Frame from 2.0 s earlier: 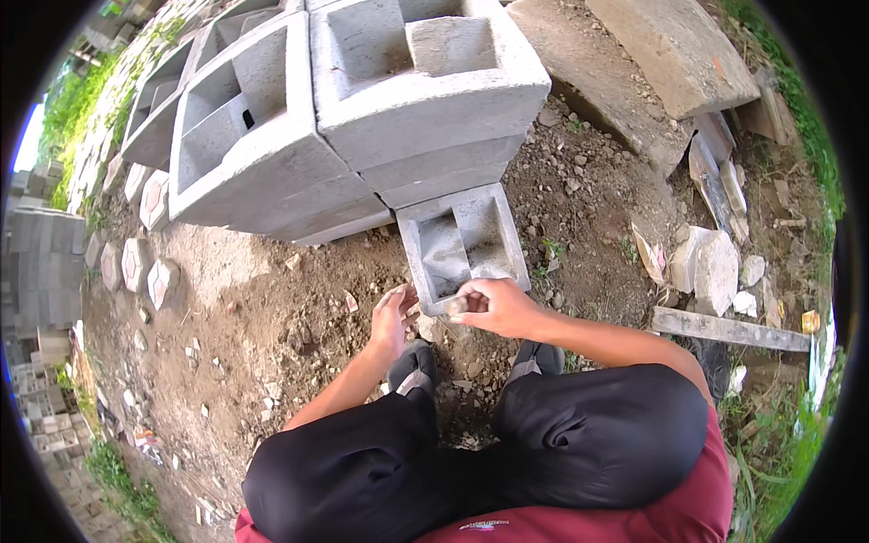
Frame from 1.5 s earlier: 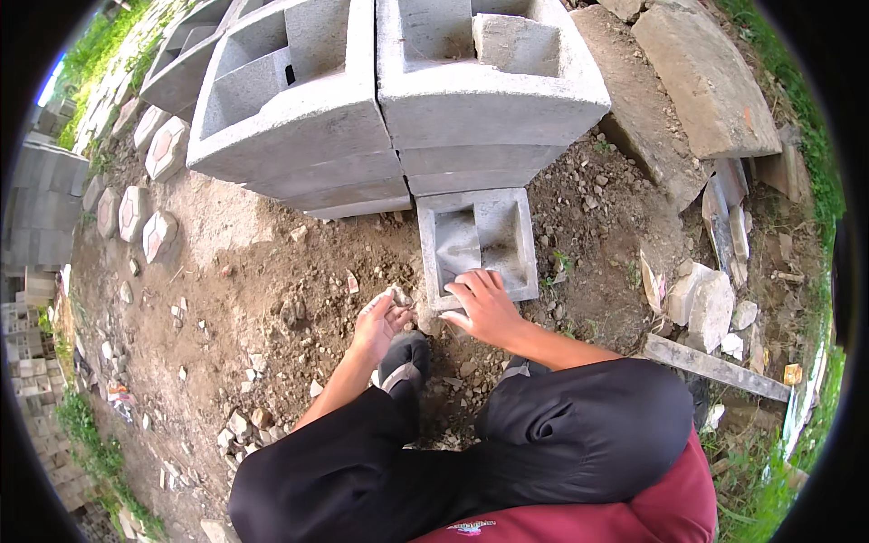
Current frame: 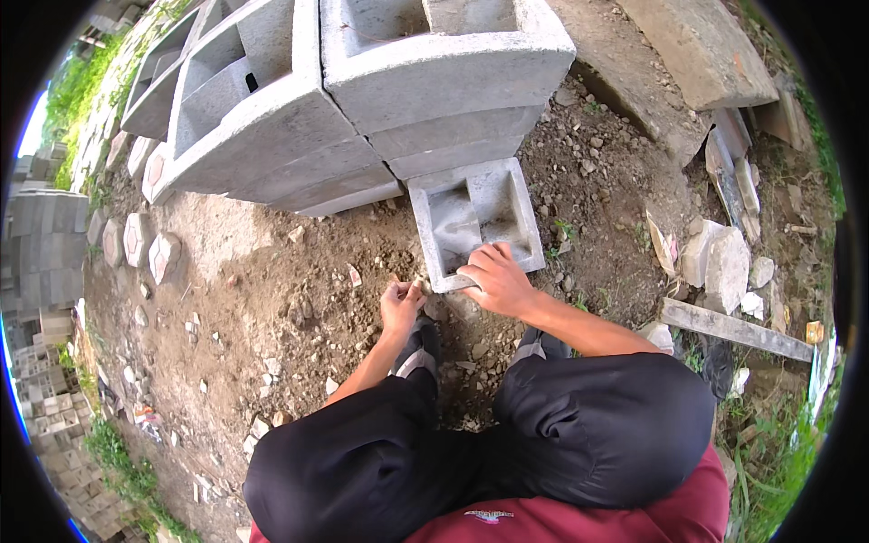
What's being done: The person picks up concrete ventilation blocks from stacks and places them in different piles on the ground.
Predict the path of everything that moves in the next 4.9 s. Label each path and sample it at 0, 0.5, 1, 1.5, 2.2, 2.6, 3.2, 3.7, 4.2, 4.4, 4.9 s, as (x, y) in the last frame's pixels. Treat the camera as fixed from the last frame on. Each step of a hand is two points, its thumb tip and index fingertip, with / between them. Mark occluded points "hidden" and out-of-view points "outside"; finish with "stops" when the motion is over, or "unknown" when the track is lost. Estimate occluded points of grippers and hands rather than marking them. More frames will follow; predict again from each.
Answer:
small beige stone: hidden hidden hidden hidden (516, 233) (422, 257) (424, 298) (418, 303) (424, 293) (425, 296) hidden
left hand: (417, 281)/(416, 285) (424, 283)/(421, 278) (414, 296)/(412, 269) (424, 280)/(416, 250) (465, 238)/(470, 227) (410, 252)/(422, 245) (440, 297)/(438, 294) (430, 298)/(426, 299) (431, 289)/(430, 290) (433, 292)/(433, 290) (444, 294)/(433, 282)
right hand: (468, 294)/(464, 272) (469, 294)/(464, 272) (465, 296)/(463, 274) (565, 253)/(569, 228) (522, 248)/(526, 224) (462, 288)/(460, 251) (471, 294)/(465, 274) stops

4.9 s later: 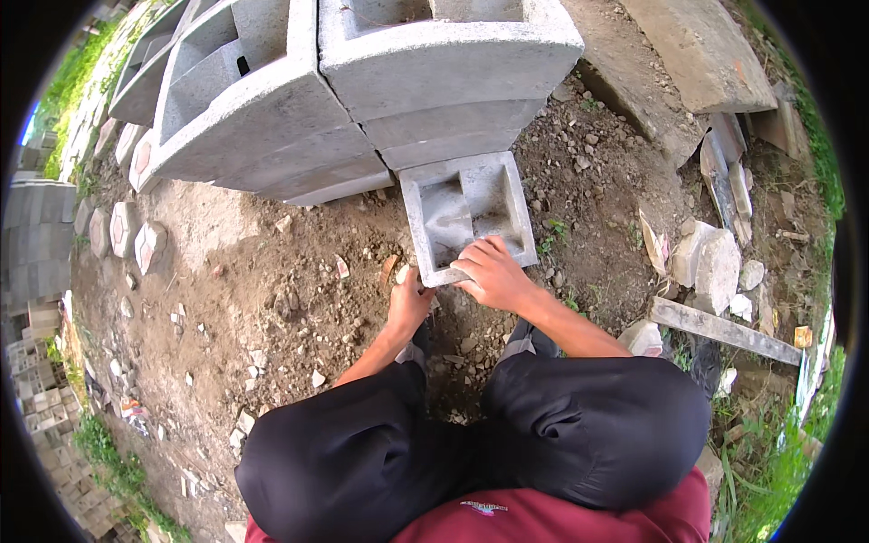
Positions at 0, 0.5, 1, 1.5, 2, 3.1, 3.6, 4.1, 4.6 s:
left hand: (432, 286)/(421, 274) (424, 285)/(417, 271) (394, 260)/(390, 263) (403, 249)/(403, 248) (394, 225)/(397, 220) (399, 215)/(402, 203) (406, 221)/(405, 203) (395, 217)/(389, 204) (415, 215)/(402, 199)
right hand: (463, 288)/(456, 266) (461, 288)/(455, 266) (464, 287)/(460, 264) (463, 287)/(460, 266) (464, 286)/(462, 265) (466, 285)/(463, 266) (468, 285)/(464, 265) (482, 265)/(491, 231) (513, 222)/(528, 198)

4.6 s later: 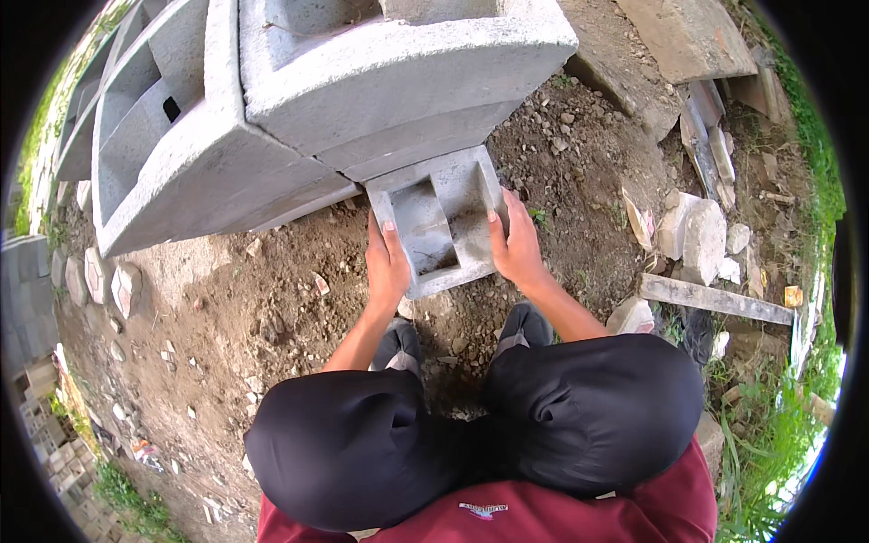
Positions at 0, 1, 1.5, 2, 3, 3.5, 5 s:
square gray concrete ventilation block: (441, 221) (444, 249) (444, 218) (444, 218) hidden hidden hidden
left hand: (388, 225)/(373, 206) (382, 221)/(383, 219) (386, 263)/(372, 267) unknown
right hand: (493, 218)/(507, 191) (493, 189)/(491, 184) (490, 215)/(503, 197) unknown

